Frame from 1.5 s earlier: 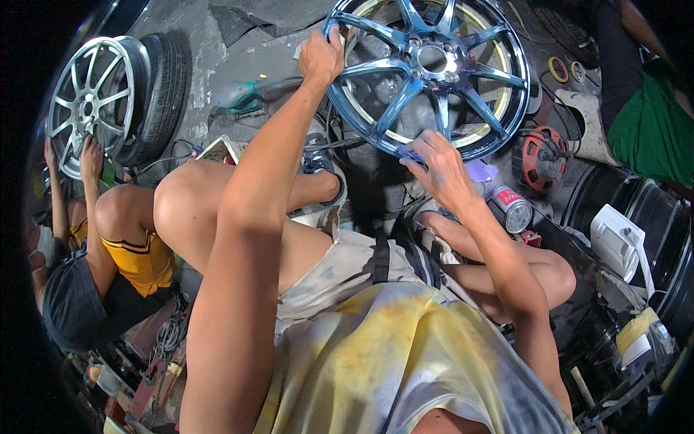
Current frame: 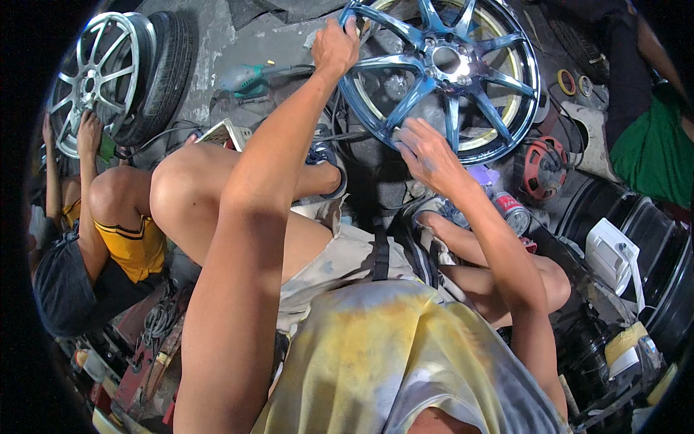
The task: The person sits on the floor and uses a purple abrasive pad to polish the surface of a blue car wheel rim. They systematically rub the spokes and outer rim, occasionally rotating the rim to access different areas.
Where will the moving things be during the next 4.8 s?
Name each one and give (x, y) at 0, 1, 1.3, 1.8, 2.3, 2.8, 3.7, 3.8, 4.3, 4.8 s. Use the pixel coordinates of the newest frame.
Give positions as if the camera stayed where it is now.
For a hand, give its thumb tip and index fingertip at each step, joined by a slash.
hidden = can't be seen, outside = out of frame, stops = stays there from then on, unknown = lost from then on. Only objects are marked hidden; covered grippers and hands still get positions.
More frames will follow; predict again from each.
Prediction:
purple abrasive pad: (399, 140) (398, 142) (398, 141) (429, 154) (414, 146) (418, 153) (417, 150) (414, 149) (414, 149) (393, 136)
right hand: (406, 149)/(403, 141) (408, 152)/(404, 142) (410, 154)/(405, 145) (430, 153)/(429, 146) (423, 157)/(418, 151) (424, 157)/(420, 152) (427, 159)/(420, 152) (422, 158)/(415, 149) (419, 154)/(412, 144) (410, 155)/(402, 144)

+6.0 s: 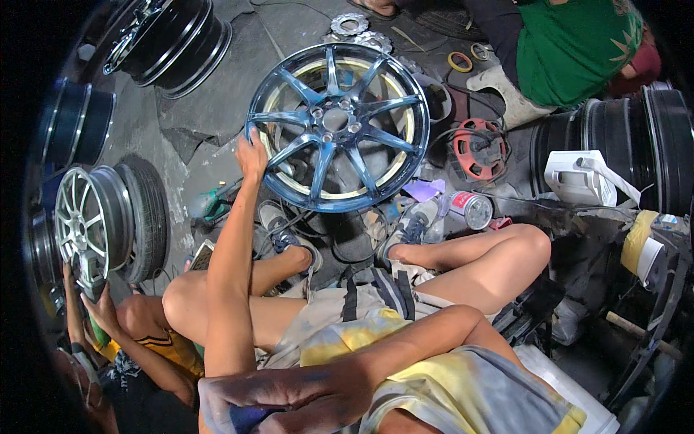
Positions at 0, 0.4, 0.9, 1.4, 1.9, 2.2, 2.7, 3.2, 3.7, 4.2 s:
purple abrasive pad: (249, 417) (244, 416) (232, 412) (413, 163) (417, 170) (420, 166) (371, 210) (306, 205) (317, 206) (288, 199)
left hand: (253, 127)/(246, 136) (253, 128)/(245, 136) (254, 127)/(247, 136) (271, 146)/(250, 149) (358, 306)/(345, 282) (354, 307)/(344, 284) (345, 311)/(340, 301) (340, 317)/(336, 307) (332, 311)/(330, 298) (335, 309)/(332, 296)
right hand: outside outside/(247, 431) (245, 431)/(239, 424) (420, 175)/(410, 164) (421, 192)/(408, 177) (417, 188)/(402, 175) (382, 221)/(365, 209) (322, 217)/(310, 209) (327, 215)/(314, 208) (295, 204)/(293, 202)

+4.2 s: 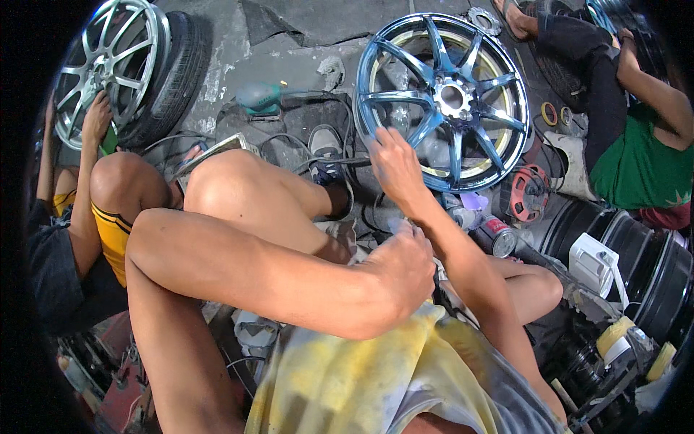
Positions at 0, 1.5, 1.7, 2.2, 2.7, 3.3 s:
blue spoked wheel rim: (449, 99) (449, 99) (449, 99) (459, 101) (441, 103) (436, 106)
purple abrasive pad: (372, 140) (519, 184) (517, 178) (509, 160) (485, 167) (459, 167)
left hand: (396, 282)/(396, 266) (416, 180)/(409, 144) (442, 149)/(440, 111) (433, 136)/(428, 118) (411, 69)/(381, 74) (415, 72)/(396, 76)
right hand: (377, 149)/(375, 146) (513, 184)/(517, 184) (510, 179)/(515, 179) (507, 159)/(512, 157) (484, 163)/(484, 165) (457, 167)/(455, 163)

